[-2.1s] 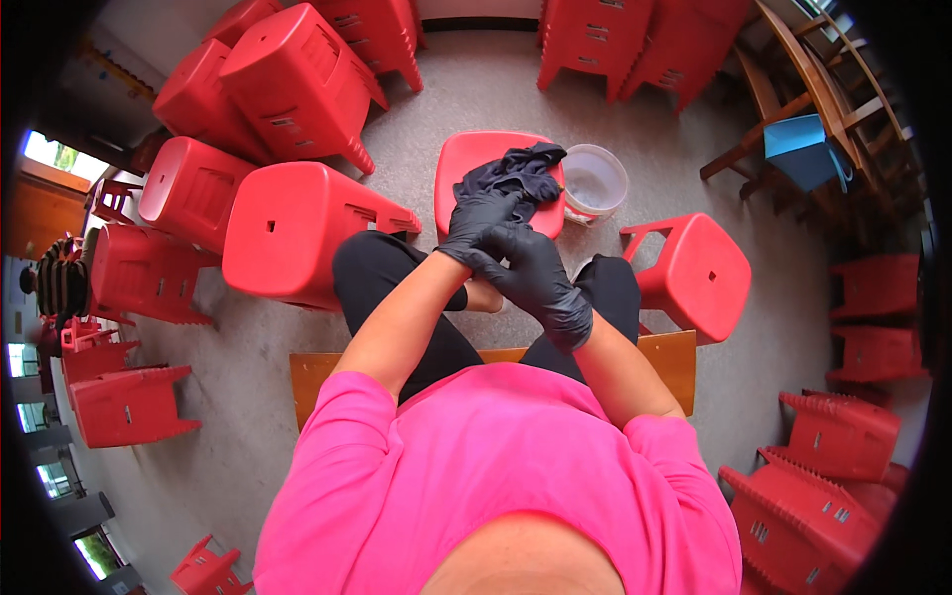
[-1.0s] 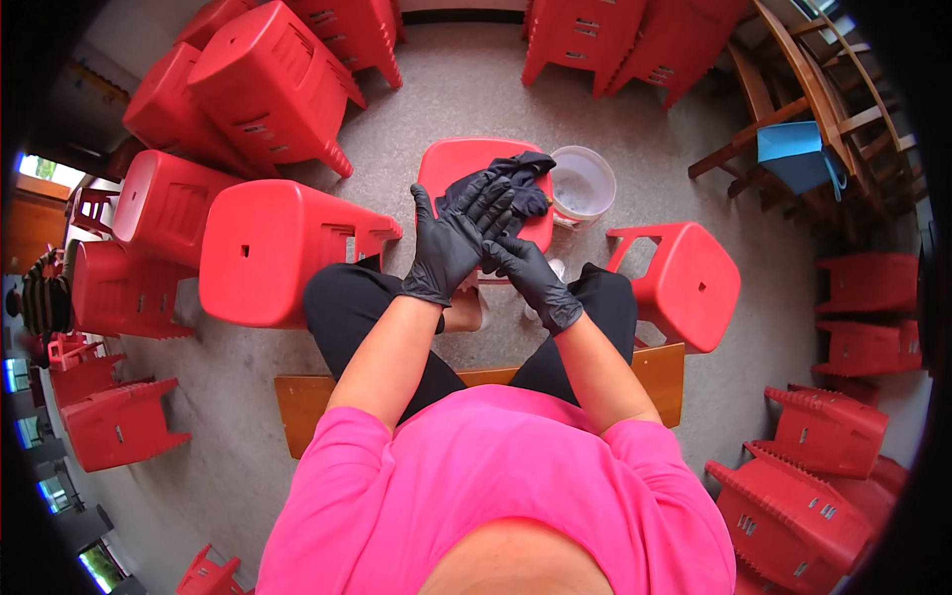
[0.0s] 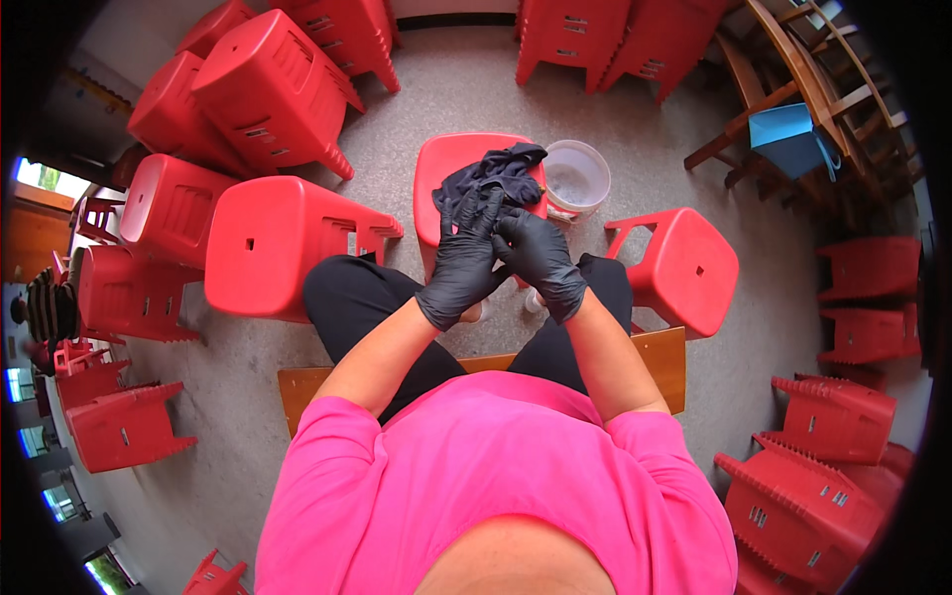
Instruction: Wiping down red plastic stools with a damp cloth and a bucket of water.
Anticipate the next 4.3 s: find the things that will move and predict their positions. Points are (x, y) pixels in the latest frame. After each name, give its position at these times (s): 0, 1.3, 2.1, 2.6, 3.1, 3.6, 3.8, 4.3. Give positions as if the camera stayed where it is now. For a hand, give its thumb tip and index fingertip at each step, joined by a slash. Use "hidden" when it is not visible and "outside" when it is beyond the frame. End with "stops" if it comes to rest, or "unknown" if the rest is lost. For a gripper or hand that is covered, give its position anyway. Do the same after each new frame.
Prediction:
dark navy cloth: (497, 174) (497, 174) (497, 174) (476, 187) (432, 195) (491, 166) (436, 168) (501, 198)
left hand: (514, 266)/(510, 205) (508, 238)/(515, 236) (455, 188)/(463, 176) (291, 224)/(261, 211) stops
right hand: (494, 239)/(499, 234) (573, 192)/(518, 180) (572, 165)/(555, 152) (486, 208)/(503, 170) (429, 226)/(433, 188) (498, 173)/(520, 145) (428, 192)/(443, 155) (502, 225)/(506, 189)

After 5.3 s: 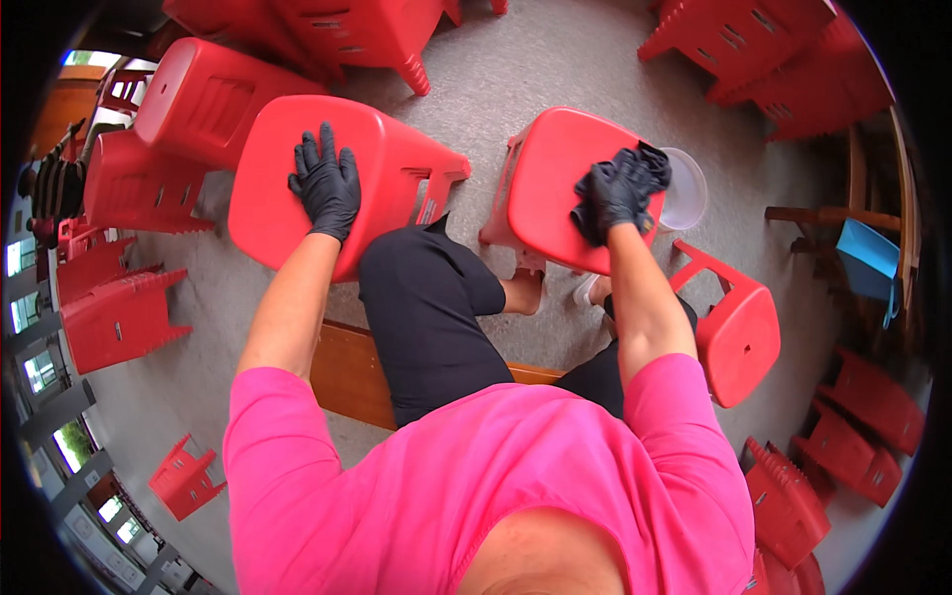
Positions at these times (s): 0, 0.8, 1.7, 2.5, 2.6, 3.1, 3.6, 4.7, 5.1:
dark navy cloth: (620, 187) (693, 256) (738, 359) (741, 371) (750, 391) (732, 338) (731, 322) (736, 317) (752, 322)
left hand: (352, 148)/(328, 121) (351, 139)/(330, 113) (723, 264)/(724, 256) (725, 271)/(728, 262) (723, 277)/(728, 267) (729, 291)/(736, 274) (728, 293)/(735, 278) (724, 300)/(732, 274) (720, 295)/(728, 272)
right hand: (596, 170)/(632, 152) (713, 245)/(717, 232) (712, 339)/(731, 342) (716, 371)/(735, 361) (738, 367)/(749, 368) (697, 341)/(716, 326) (701, 310)/(722, 304) (709, 307)/(730, 302) (738, 300)/(753, 302)

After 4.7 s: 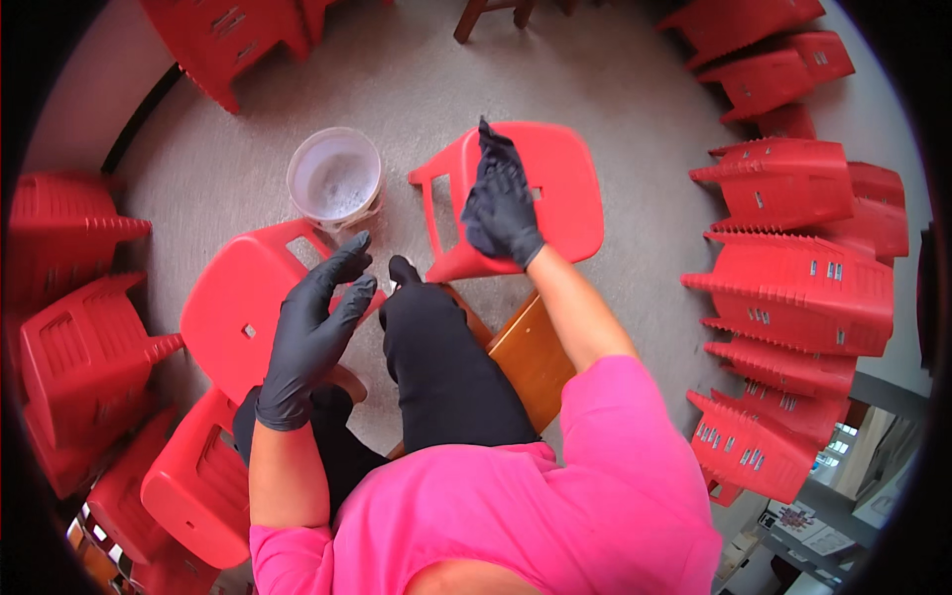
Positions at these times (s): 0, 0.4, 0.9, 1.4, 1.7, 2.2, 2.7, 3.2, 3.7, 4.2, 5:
dark navy cloth: (494, 181) (519, 158) (504, 221) (488, 191) (561, 191) (529, 220) (533, 211) (500, 222) (507, 134) (496, 227) (485, 216)
red plastic stool: (515, 196) (515, 196) (515, 196) (513, 176) (512, 175) (488, 193) (467, 193) (464, 188) (475, 198) stops
left hand: (369, 285)/(360, 238) (363, 285)/(357, 241) (383, 287)/(378, 243) (364, 279)/(360, 241) (352, 280)/(348, 243) (378, 264)/(375, 222) (320, 243)/(322, 219) (315, 245)/(318, 221) (357, 269)/(356, 233) (372, 269)/(366, 230) (364, 285)/(364, 241)
right hand: (474, 198)/(490, 163) (495, 150)/(514, 127) (489, 277)/(492, 238) (480, 177)/(487, 147) (577, 177)/(593, 174) (569, 229)/(574, 236) (599, 201)/(590, 195) (473, 248)/(490, 213) (486, 135)/(498, 122) (503, 195)/(509, 188) (472, 208)/(466, 168)

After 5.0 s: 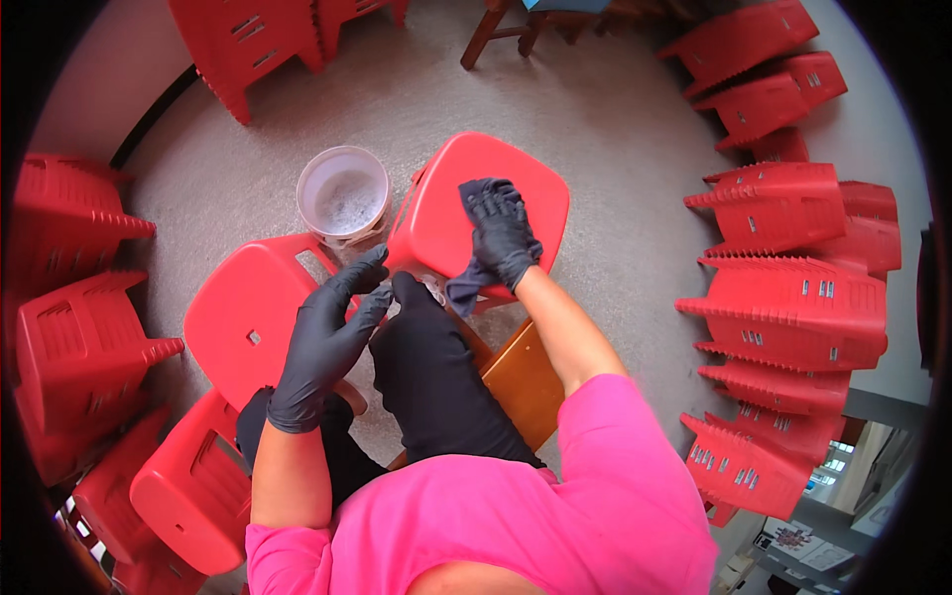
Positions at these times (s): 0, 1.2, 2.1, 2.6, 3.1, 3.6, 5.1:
dark navy cloth: (489, 238) (496, 203) (525, 234) (540, 251) (535, 193) (527, 210) (500, 230)
left hand: (379, 294)/(380, 253) (337, 258)/(351, 230) unknown
right hand: (477, 230)/(474, 191) (433, 178)/(437, 150) unknown

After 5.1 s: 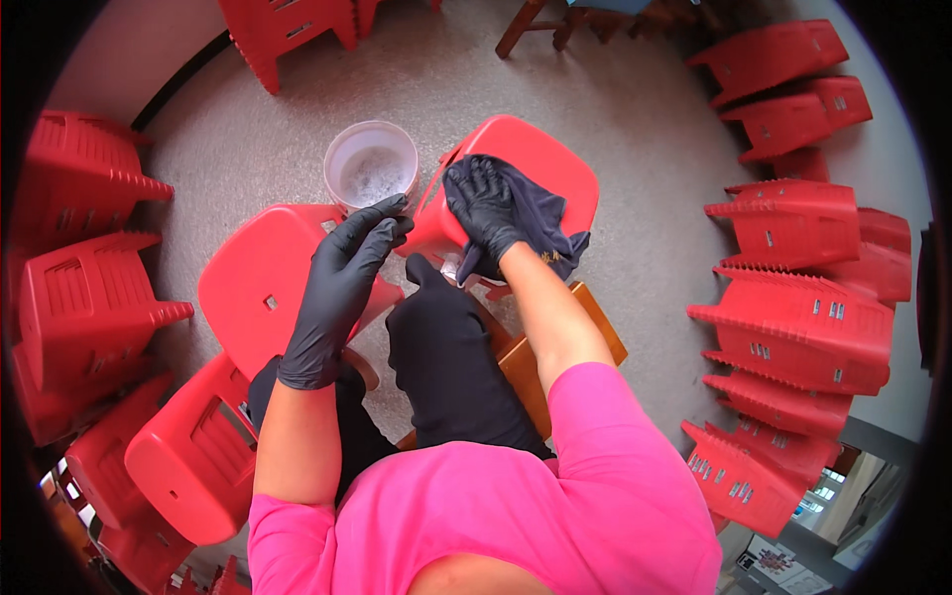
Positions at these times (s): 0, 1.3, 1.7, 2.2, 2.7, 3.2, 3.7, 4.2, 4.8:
dark navy cloth: (524, 216) (540, 213) (539, 219) (542, 220) (538, 213) (532, 194) (532, 239) (496, 232) (530, 208)
left hand: (387, 227)/(400, 202) (385, 242)/(397, 215) (393, 244)/(401, 216) (409, 251)/(415, 218) (404, 246)/(408, 215) (406, 246)/(410, 215) (399, 243)/(407, 213) (415, 243)/(421, 214) (381, 237)/(390, 206)
right hand: (448, 204)/(453, 170) (532, 172)/(538, 148) (540, 153)/(545, 133) (495, 222)/(487, 192) (482, 199)/(475, 170) (470, 157)/(469, 135) (538, 219)/(567, 198) (440, 232)/(452, 193) (522, 196)/(554, 164)

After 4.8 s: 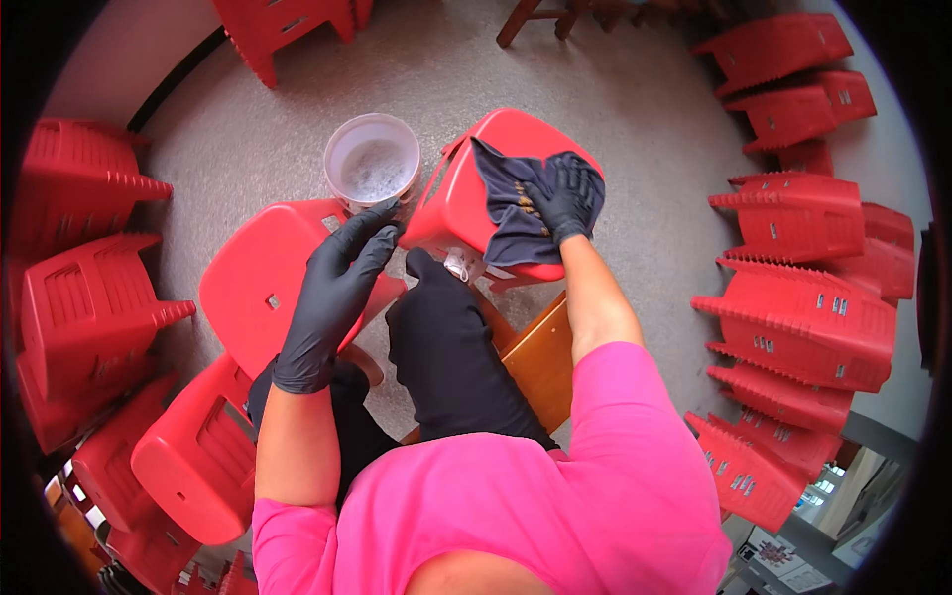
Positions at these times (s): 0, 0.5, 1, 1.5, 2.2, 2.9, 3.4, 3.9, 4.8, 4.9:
dark navy cloth: (533, 201) (525, 243) (493, 215) (507, 169) (552, 226) (529, 224) (514, 230) (525, 227) (642, 177) (641, 164)
red plastic stool: (503, 196) (506, 188) (511, 192) (521, 207) (508, 192) (522, 186) (507, 188) (514, 189) (589, 131) (588, 112)
left hand: (382, 237)/(391, 205) (396, 231)/(402, 201) (398, 232)/(401, 208) (388, 250)/(394, 215) (384, 220)/(391, 197) (332, 252)/(332, 235) (370, 253)/(356, 225) (364, 255)/(352, 221) (400, 245)/(396, 220) (420, 238)/(426, 217)
right hand: (525, 189)/(556, 157) (501, 252)/(540, 222) (429, 215)/(432, 181) (492, 128)/(515, 110) (547, 245)/(575, 226) (512, 192)/(527, 177) (498, 193)/(534, 144) (511, 192)/(548, 150) (675, 96)/(672, 68) (691, 81)/(691, 47)

